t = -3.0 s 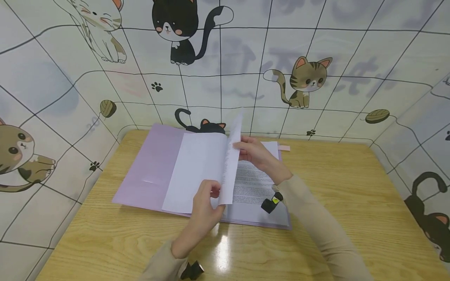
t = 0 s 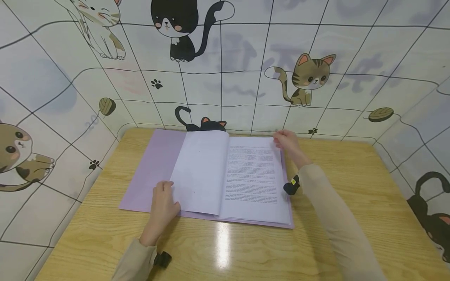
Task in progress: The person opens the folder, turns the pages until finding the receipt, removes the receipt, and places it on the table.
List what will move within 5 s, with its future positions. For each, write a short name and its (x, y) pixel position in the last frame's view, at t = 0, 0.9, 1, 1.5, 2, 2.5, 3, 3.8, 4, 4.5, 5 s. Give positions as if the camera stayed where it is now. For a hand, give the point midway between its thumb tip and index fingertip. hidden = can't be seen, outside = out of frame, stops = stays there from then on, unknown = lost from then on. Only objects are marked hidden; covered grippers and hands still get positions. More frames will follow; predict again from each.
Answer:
white printed page: (253, 178) (252, 177) (252, 177) (253, 177) (253, 176) (253, 175) (252, 174) (252, 171) (252, 171) (251, 169) (248, 167)
right hand: (278, 134) (281, 132) (282, 132) (281, 136) (280, 132) (274, 136) (274, 139) (268, 151) (268, 152) (265, 156) (260, 154)

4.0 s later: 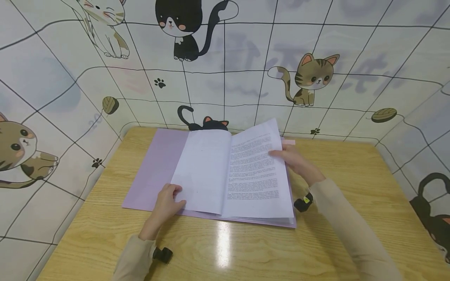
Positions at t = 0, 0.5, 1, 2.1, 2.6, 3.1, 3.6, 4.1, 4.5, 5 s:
white printed page: (255, 170) (254, 168) (252, 167) (246, 164) (244, 163) (240, 163) (236, 162) (218, 164) (206, 165) (202, 167)
left hand: (185, 197) (185, 197) (185, 197) (201, 192) (228, 197) (234, 195) (223, 191) (204, 186) (188, 187) (179, 188)
right hand: (270, 152) (268, 155) (262, 154) (247, 148) (244, 146) (241, 146) (241, 147) (242, 149) (245, 149) (253, 148)

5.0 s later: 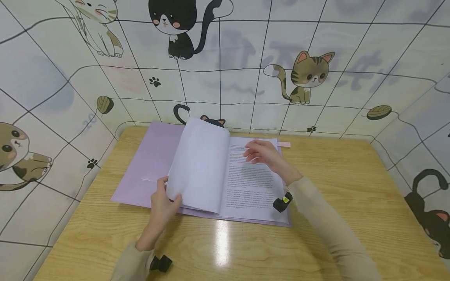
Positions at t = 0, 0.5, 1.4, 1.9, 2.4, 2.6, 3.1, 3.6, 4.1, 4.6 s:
right hand: (249, 147) (261, 141) (274, 130) (281, 126) (282, 129) (282, 129) (283, 129) (283, 129) (285, 130) (281, 131)

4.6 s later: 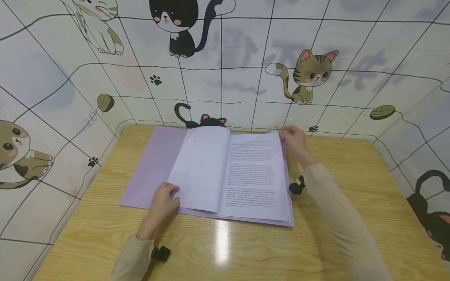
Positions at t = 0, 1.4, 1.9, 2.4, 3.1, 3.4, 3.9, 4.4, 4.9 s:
white printed page: (253, 175) (250, 168) (247, 166) (245, 165) (242, 164) (240, 164) (239, 163) (237, 161) (233, 161)
left hand: (180, 195) (180, 195) (180, 196) (181, 195) (196, 189) (208, 192) (224, 199) (228, 197) (221, 192)
right hand: (283, 131) (268, 148) (262, 154) (256, 158) (249, 156) (245, 153) (241, 152) (237, 152) (236, 155)

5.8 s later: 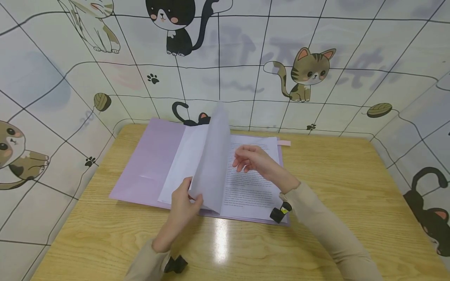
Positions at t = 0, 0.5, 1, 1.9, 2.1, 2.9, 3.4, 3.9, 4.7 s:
white printed page: (212, 160) (202, 161) (197, 163) (198, 167) stops
left hand: (200, 188) (188, 191) (179, 192) (173, 193) (172, 193) (177, 191) stops
right hand: (238, 156) (245, 153) (252, 151) (262, 149) (263, 148) (268, 144) (281, 134) (282, 134) (278, 136)

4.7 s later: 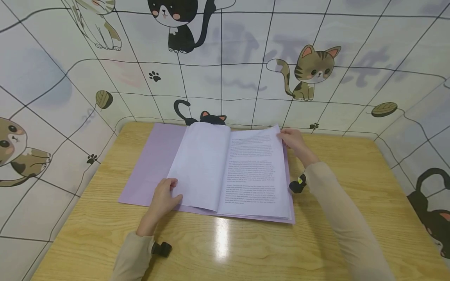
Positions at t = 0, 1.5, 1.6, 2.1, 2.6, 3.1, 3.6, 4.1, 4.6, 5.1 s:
white printed page: (253, 173) (248, 164) (247, 164) (244, 163) (240, 162) (240, 161) (237, 159) (235, 158) (234, 155) (231, 155)
right hand: (281, 135) (263, 140) (262, 140) (256, 142) (251, 143) (248, 140) (244, 138) (241, 137) (239, 136) (237, 136)

